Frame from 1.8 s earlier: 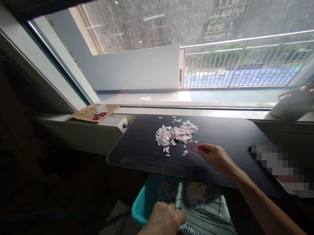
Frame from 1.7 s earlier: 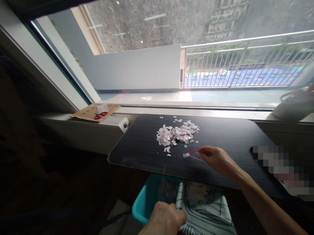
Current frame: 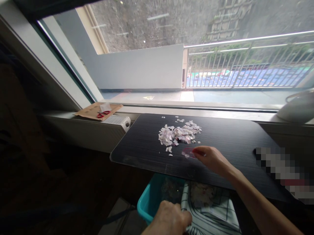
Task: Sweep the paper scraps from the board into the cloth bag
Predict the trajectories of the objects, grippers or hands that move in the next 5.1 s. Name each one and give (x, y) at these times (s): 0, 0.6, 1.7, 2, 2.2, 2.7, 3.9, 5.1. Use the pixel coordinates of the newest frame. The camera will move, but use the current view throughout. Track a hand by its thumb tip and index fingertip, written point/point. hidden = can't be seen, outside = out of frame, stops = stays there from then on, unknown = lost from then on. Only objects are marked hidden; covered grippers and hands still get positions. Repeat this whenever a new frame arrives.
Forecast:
pink transparent protractor: (189, 152) (192, 159) (179, 150) (178, 150) (181, 149) (193, 158) (194, 159) (195, 165)
line-patterned cloth bag: (209, 210) (210, 211) (200, 206) (193, 206) (189, 206) (190, 209) (194, 211) (196, 213)
teal plastic bin: (158, 195) (159, 194) (151, 194) (145, 194) (141, 193) (141, 192) (145, 193) (146, 193)
left hand: (186, 234)/(185, 225) outside/(186, 224) outside/(177, 226) (170, 234)/(171, 224) (166, 233)/(168, 224) (165, 232)/(168, 225) (169, 234)/(173, 226) (171, 232)/(176, 225)
right hand: (196, 151)/(193, 152) (198, 159)/(195, 161) (184, 151)/(181, 153) (184, 149)/(183, 153) (186, 149)/(185, 154) (199, 159)/(201, 167) (202, 160)/(202, 167) (203, 165)/(201, 171)

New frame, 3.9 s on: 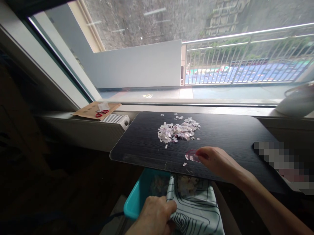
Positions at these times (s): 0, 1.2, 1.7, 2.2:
pink transparent protractor: (193, 155) (194, 161) (199, 155) (200, 162)
right hand: (201, 156)/(201, 163) (202, 161)/(200, 167) (205, 157)/(202, 159) (208, 164)/(204, 167)

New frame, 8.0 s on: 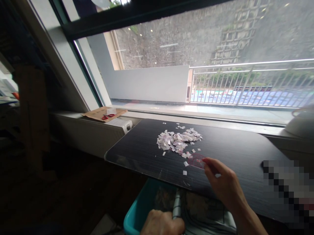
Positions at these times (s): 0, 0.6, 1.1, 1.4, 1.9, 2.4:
pink transparent protractor: (196, 162) (210, 180) (197, 173) (208, 185) (198, 177) (204, 180)
right hand: (206, 165)/(201, 162) (222, 183)/(217, 179) (206, 175)/(202, 174) (221, 190)/(217, 186) (210, 182)/(205, 180) (215, 185)/(211, 179)

